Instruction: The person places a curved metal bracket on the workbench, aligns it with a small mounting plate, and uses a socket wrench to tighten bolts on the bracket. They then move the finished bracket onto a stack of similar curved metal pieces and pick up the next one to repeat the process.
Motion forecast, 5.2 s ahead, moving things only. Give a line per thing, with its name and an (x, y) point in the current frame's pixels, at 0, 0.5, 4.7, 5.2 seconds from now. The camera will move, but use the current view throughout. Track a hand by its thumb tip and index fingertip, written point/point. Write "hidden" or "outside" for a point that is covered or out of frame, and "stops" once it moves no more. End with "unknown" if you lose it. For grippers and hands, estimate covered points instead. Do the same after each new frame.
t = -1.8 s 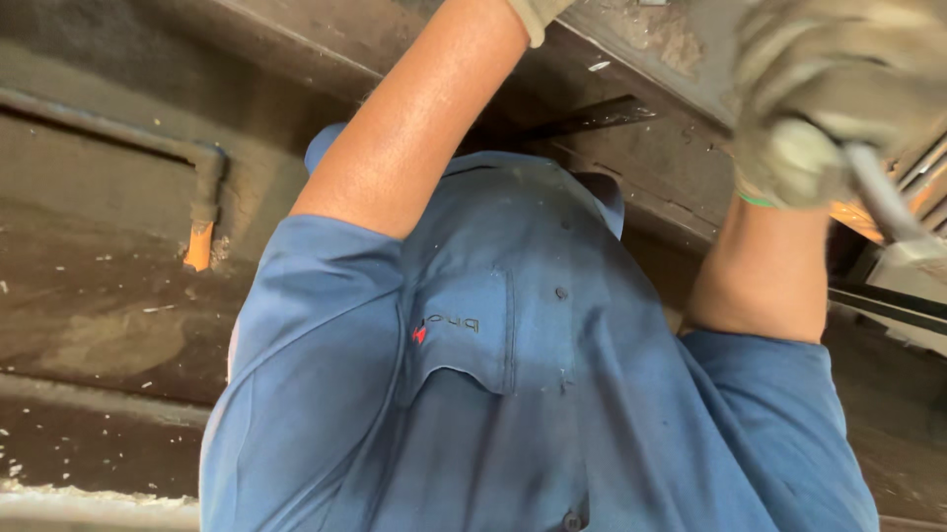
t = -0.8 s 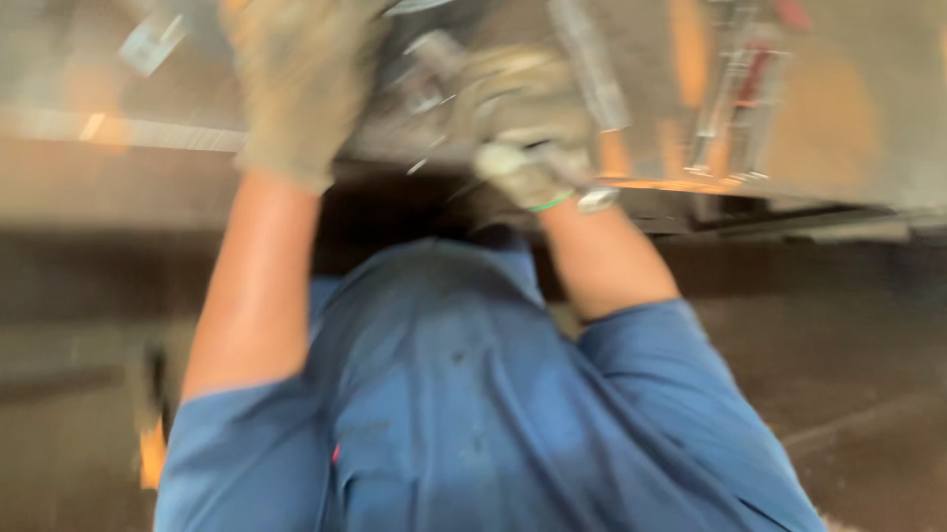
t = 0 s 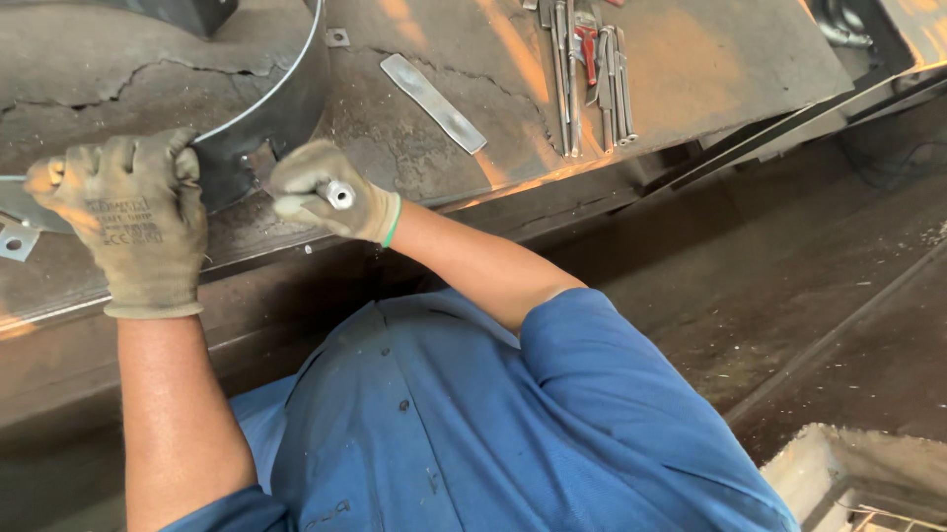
steel chisel-like tool with round head: (323, 189) (343, 198) (382, 134) (357, 149)
right hand: (269, 215)/(306, 201) (296, 223)/(328, 213) (335, 192)/(321, 174) (310, 188)/(295, 149)

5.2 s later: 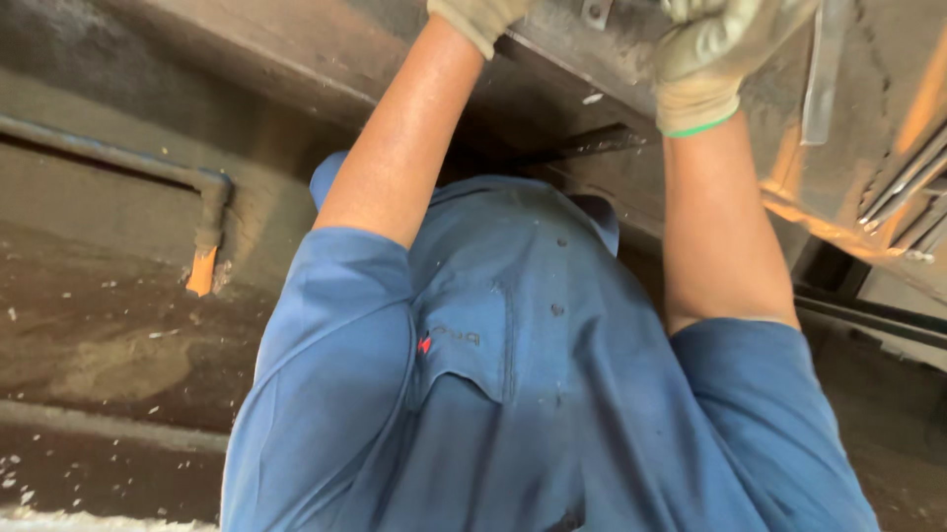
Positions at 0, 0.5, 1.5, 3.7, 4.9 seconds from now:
curved steel bracket with mounting tabs: hidden outside outside (674, 64) (674, 64)
steel chisel-like tool with round head: (845, 35) (835, 29) (838, 132) (812, 159) (808, 157)
right hand: (751, 35)/outside (802, 6)/outside (849, 87)/(793, 117) (808, 113)/(782, 122) (806, 115)/(784, 119)

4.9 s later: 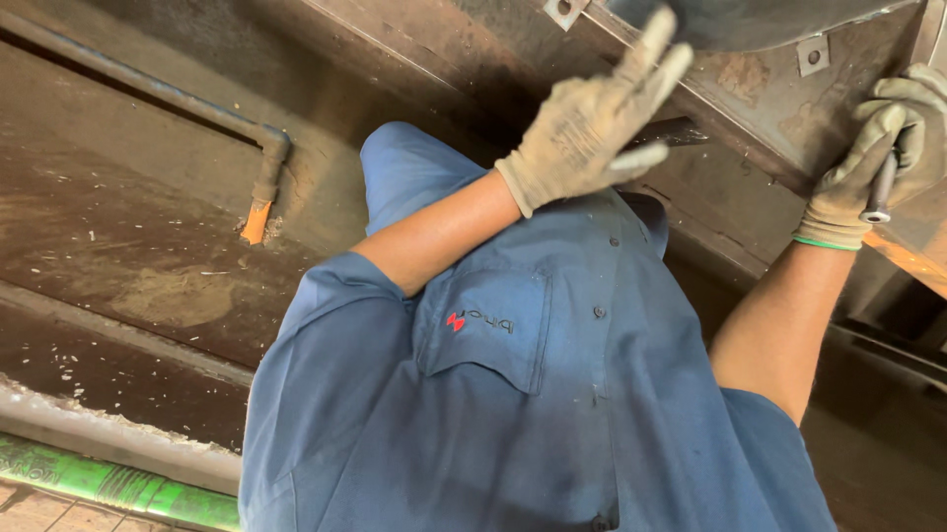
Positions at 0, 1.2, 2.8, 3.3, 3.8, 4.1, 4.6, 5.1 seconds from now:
curved steel bracket with mounting tabs: (732, 21) (732, 21) (732, 21) outside outside outside outside outside
steel chisel-like tool with round head: (885, 166) (876, 166) (897, 204) outside (893, 187) (911, 147) (902, 130) (915, 138)
left hand: (651, 154)/(675, 38) (630, 143)/(614, 33) unknown
right hand: (890, 116)/(863, 119) (877, 112)/(856, 119) (918, 156)/(853, 163) outside/(901, 172) (904, 131)/(851, 135) (905, 117)/(856, 120) (881, 121)/(840, 132) (917, 110)/(860, 137)

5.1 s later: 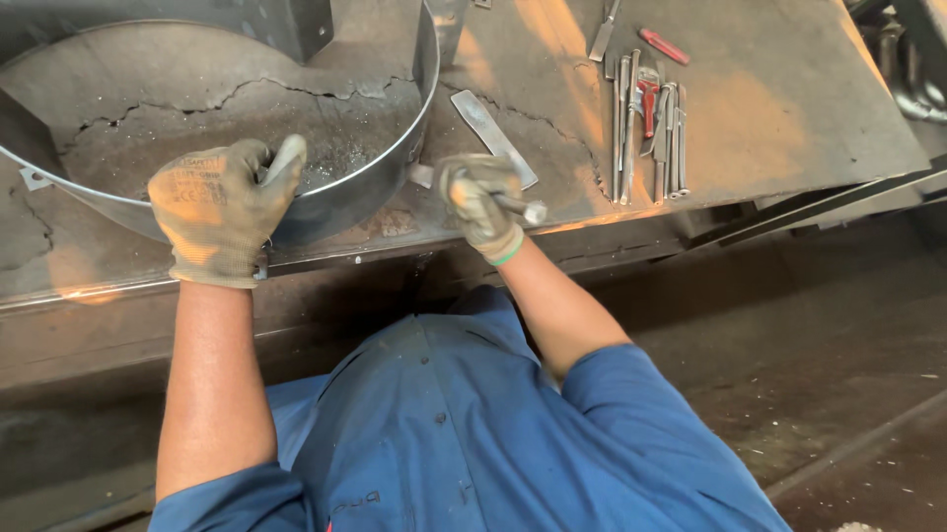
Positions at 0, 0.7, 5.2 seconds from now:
steel chisel-like tool with round head: (481, 194) (477, 180) (522, 143)
right hand: (457, 188)/(468, 207) (455, 184)/(455, 190) (510, 150)/(512, 172)

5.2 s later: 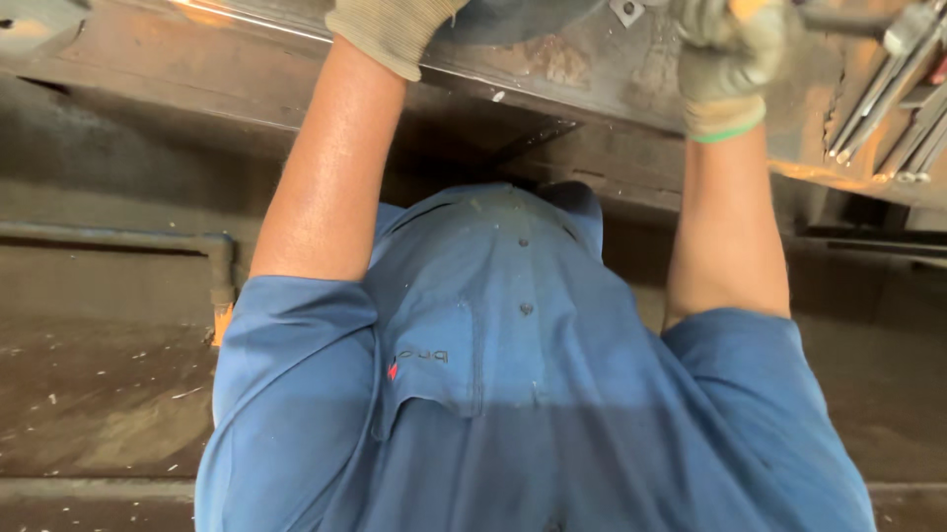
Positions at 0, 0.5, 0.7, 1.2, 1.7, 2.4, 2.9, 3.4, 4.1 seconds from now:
curved steel bracket with mounting tabs: hidden hidden hidden outside outside (481, 53) (455, 57) (464, 56) (477, 55)
steel chisel-like tool with round head: (806, 18) (771, 50) (756, 64) (725, 92) (740, 89) (757, 98) (734, 125) (801, 93) (767, 91)
right hand: (787, 21)/(754, 57) (834, 20)/(787, 29) (844, 38)/(795, 38) (729, 76)/(701, 107) (818, 75)/(751, 104) (818, 84)/(762, 104) (727, 104)/(698, 138) (809, 71)/(747, 107) (782, 68)/(736, 125)

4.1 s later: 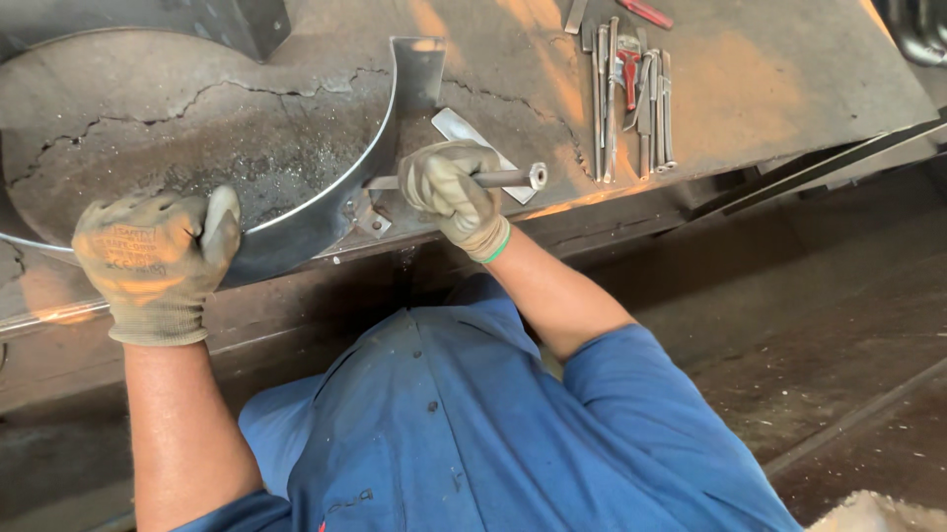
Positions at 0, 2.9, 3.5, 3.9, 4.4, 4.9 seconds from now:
curved steel bracket with mounting tabs: (281, 241) hidden (282, 223) stops
steel chisel-like tool with round head: (459, 180) hidden (456, 165) (448, 164) (479, 148) (438, 167)

